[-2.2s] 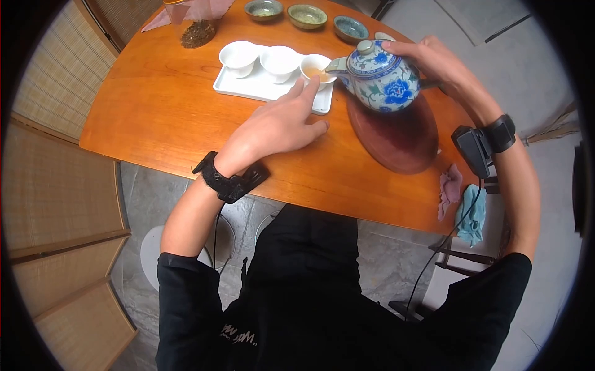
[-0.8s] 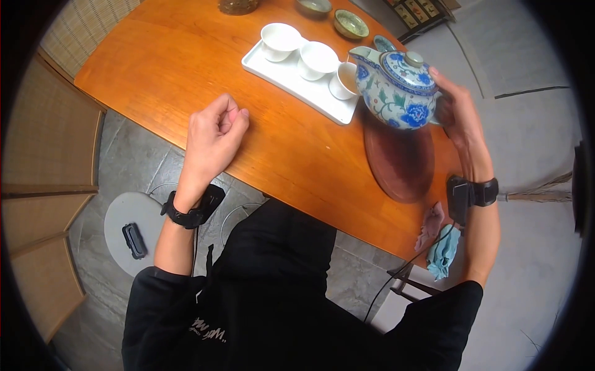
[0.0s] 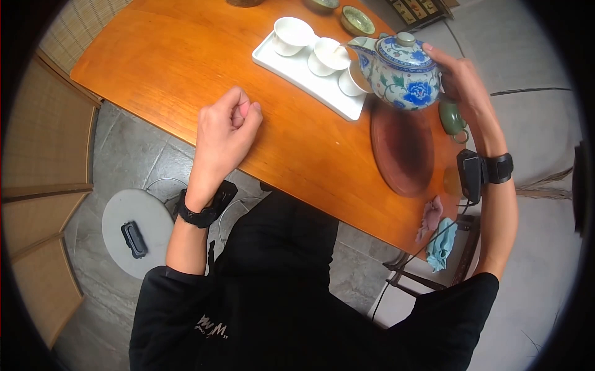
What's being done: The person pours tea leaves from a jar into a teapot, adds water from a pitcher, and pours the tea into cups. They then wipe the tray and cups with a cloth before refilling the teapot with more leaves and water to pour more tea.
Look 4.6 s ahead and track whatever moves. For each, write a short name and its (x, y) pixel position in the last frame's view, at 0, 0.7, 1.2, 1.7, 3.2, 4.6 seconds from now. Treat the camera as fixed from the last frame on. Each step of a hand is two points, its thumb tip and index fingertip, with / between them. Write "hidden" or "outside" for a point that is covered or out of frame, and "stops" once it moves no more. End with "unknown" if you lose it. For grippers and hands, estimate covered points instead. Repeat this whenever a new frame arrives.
blue and white floral teapot: (403, 73) (400, 69) (401, 68) (402, 69) (373, 38) (374, 20)
right hand: (426, 47)/(430, 74) (416, 38)/(416, 60) (413, 38)/(417, 58) (412, 38)/(417, 58) (381, 4)/(390, 30) outside/(399, 10)

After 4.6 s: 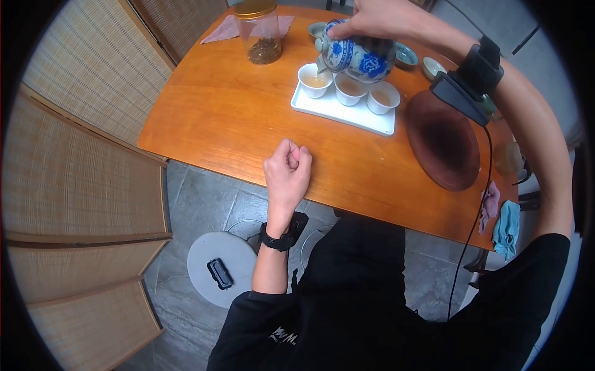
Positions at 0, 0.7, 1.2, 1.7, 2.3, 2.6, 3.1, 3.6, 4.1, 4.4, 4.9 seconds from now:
blue and white floral teapot: (359, 52) (352, 52) (354, 55) (356, 58) (362, 53) (398, 64) (475, 142) (464, 133) stops
left hand: (303, 147)/(297, 162) (303, 148)/(297, 163) (303, 148)/(297, 163) (302, 148)/(296, 162) (301, 147)/(296, 162) (300, 147)/(293, 162) (302, 146)/(296, 162) (303, 146)/(296, 163) (297, 147)/(292, 163) (290, 146)/(282, 168) (306, 126)/(296, 118)
right hand: (340, 34)/(374, 31) (328, 35)/(363, 28) (333, 37)/(365, 31) (338, 41)/(373, 35) (356, 27)/(387, 39) (422, 41)/(425, 65) (498, 146)/(496, 168) (486, 136)/(474, 143) (479, 187)/(478, 200) (425, 216)/(442, 217) (414, 199)/(434, 198)

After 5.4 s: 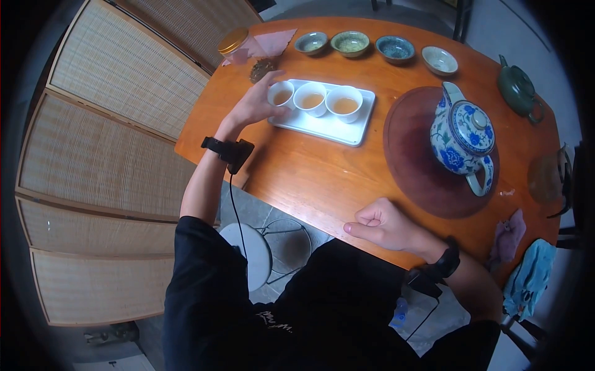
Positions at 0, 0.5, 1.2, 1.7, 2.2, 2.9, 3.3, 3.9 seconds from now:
white teacup: (282, 96) (281, 95) (276, 94) (302, 63) (513, 95) (568, 134) (568, 142) (573, 158)
left hand: (288, 111)/(283, 75) (289, 109)/(285, 81) (285, 106)/(279, 79) (314, 85)/(301, 42) (518, 125)/(514, 71) unknown
right hand: (345, 229)/(382, 228) (346, 229)/(382, 228) (345, 232)/(380, 231) (349, 234)/(380, 231) (351, 234)/(378, 231) (358, 239)/(379, 237) stops

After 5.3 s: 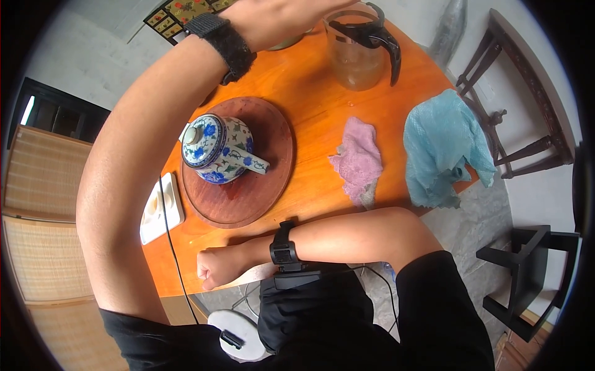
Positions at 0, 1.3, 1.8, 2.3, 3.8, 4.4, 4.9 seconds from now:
white teacup: (142, 215) (142, 215) (142, 215) (142, 215) (142, 215) (142, 216) (117, 225)

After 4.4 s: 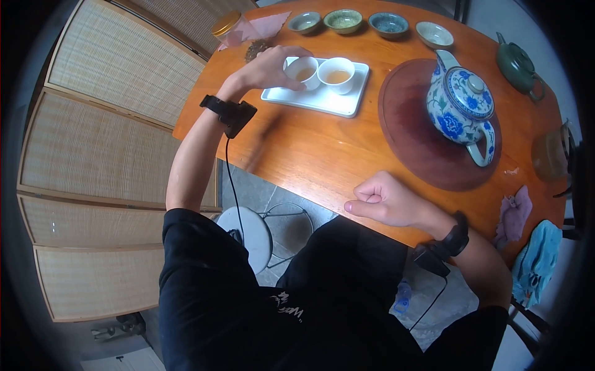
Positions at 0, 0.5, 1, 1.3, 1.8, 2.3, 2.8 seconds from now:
white teacup: (303, 73) (290, 55) (426, 34) (531, 63) hidden hidden hidden
left hand: (303, 87)/(310, 56) (290, 74)/(303, 32) (427, 55)/(427, 5) (536, 85)/(529, 50) unknown
right hand: (346, 209)/(385, 203) (348, 207)/(385, 201) (346, 207)/(381, 202) (348, 211)/(371, 210) (352, 212)/(373, 210) (355, 220)/(367, 218) (356, 223)/(369, 217)

